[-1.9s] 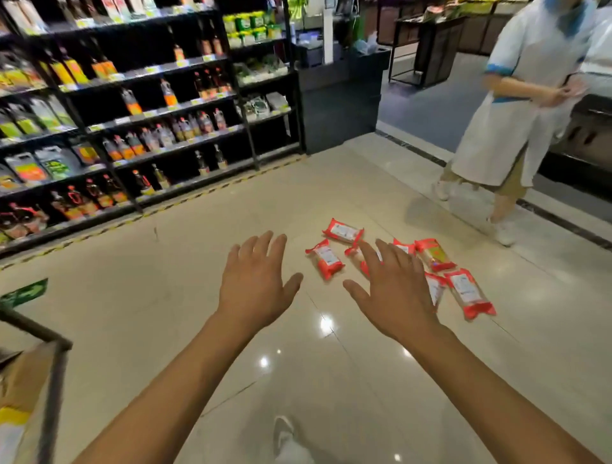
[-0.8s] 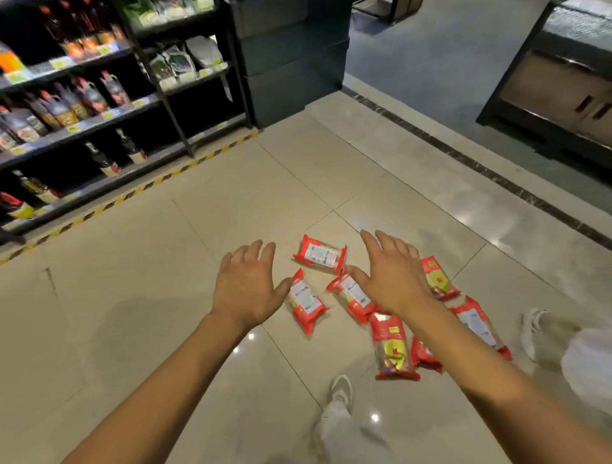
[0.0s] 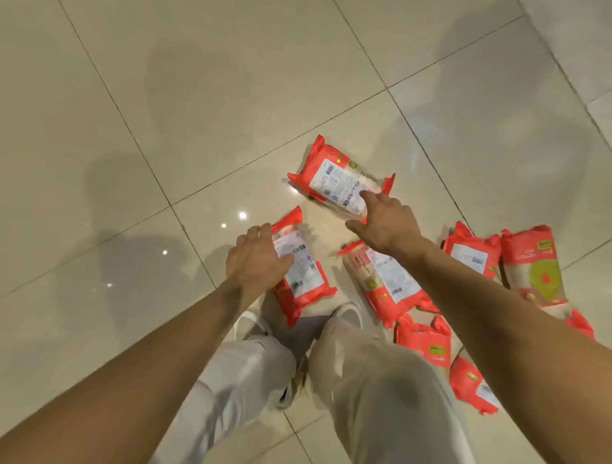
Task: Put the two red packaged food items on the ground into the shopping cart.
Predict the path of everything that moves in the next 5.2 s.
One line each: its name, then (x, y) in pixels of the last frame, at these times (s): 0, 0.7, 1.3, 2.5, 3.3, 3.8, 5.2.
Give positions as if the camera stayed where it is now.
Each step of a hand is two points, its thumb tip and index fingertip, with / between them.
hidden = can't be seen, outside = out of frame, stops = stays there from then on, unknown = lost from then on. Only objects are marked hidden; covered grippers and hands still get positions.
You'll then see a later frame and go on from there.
red noodle packet with white label: (298, 266) (282, 261) hidden hidden hidden hidden hidden
red noodle packet with white label: (339, 184) (332, 195) hidden hidden hidden hidden hidden
left hand: (293, 257)/(268, 231) (282, 256)/(265, 255) unknown
right hand: (349, 224)/(364, 198) (335, 202)/(353, 189) unknown

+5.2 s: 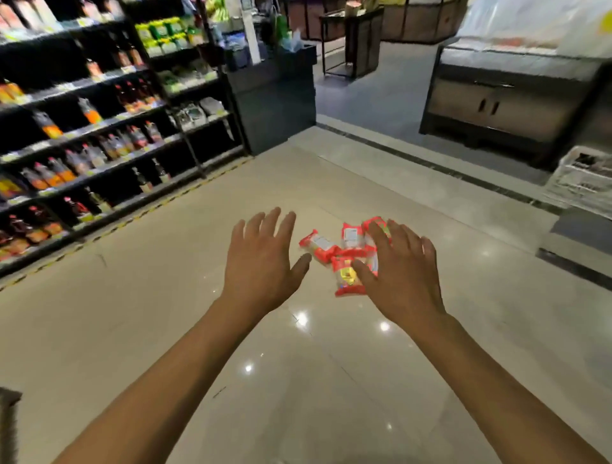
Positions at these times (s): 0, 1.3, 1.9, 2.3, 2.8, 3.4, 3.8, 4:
red noodle packet with gold emblem: (349, 275) (349, 275) (346, 278) (344, 248) (305, 143) (238, 320) hidden hidden
red noodle packet with white label: (373, 262) (373, 262) (376, 265) (378, 238) (347, 131) (236, 227) outside outside
left hand: (310, 253)/(288, 215) (360, 192)/(351, 186) (352, 268)/(341, 274) (348, 239)/(335, 244) (312, 137)/(292, 138) (253, 307)/(207, 383) unknown
right hand: (356, 257)/(374, 229) (387, 194)/(394, 190) (376, 262)/(383, 264) (378, 235)/(386, 232) (352, 131)/(357, 118) (242, 221)/(218, 191) outside outside

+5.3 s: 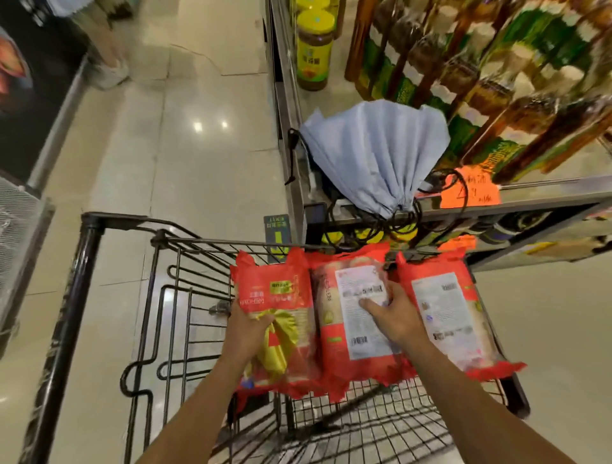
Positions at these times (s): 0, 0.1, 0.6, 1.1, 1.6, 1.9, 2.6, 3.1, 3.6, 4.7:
red noodle packet with gold emblem: (277, 323) (273, 324) (280, 356) stops
left hand: (274, 317)/(255, 303) (268, 317)/(251, 309) (325, 302)/(302, 258) unknown
right hand: (359, 302)/(379, 289) (355, 298)/(376, 283) (376, 316)/(405, 268) unknown

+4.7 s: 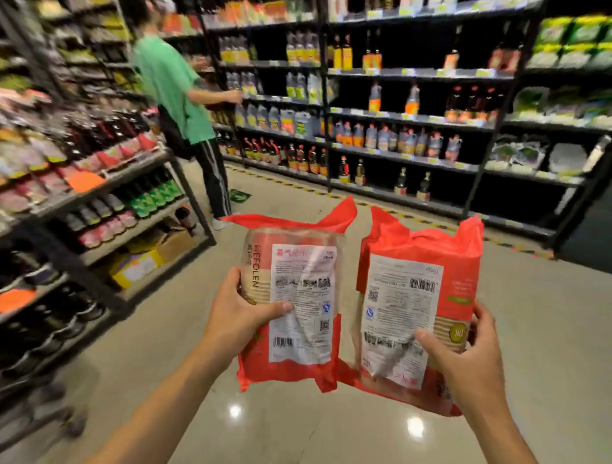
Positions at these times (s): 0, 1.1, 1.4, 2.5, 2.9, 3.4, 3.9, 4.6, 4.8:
red noodle packet with white label: (290, 298) outside outside outside outside outside stops
red noodle packet with white label: (413, 308) outside outside outside outside outside stops
left hand: (293, 313)/(265, 278) outside outside outside outside outside outside outside outside
right hand: (413, 338)/(456, 297) outside outside outside outside outside outside outside outside

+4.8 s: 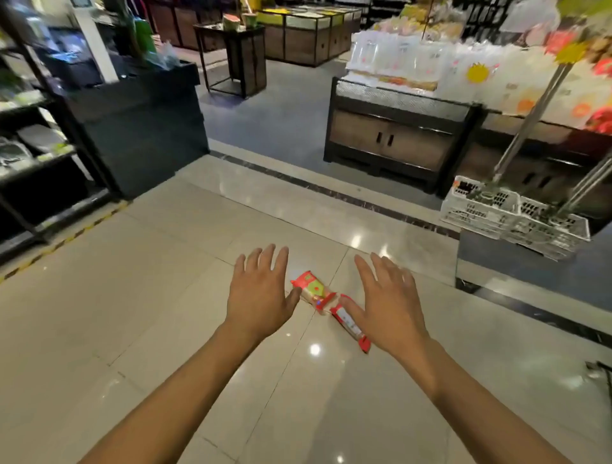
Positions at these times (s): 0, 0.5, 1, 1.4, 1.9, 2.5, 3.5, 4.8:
red noodle packet with gold emblem: (313, 290) (313, 290) (314, 287) (309, 297) (284, 256) (144, 344) hidden hidden
red noodle packet with white label: (350, 323) (350, 323) (350, 323) (349, 314) (349, 244) (246, 228) hidden hidden
left hand: (300, 288)/(282, 250) (341, 229)/(332, 213) (327, 281)/(317, 281) (318, 288)/(310, 293) (300, 241)/(285, 241) (210, 294)/(147, 316) unknown
right hand: (341, 294)/(359, 259) (371, 237)/(379, 226) (356, 299)/(360, 293) (352, 314)/(356, 313) (352, 245)/(359, 239) (257, 227)/(253, 208) unknown

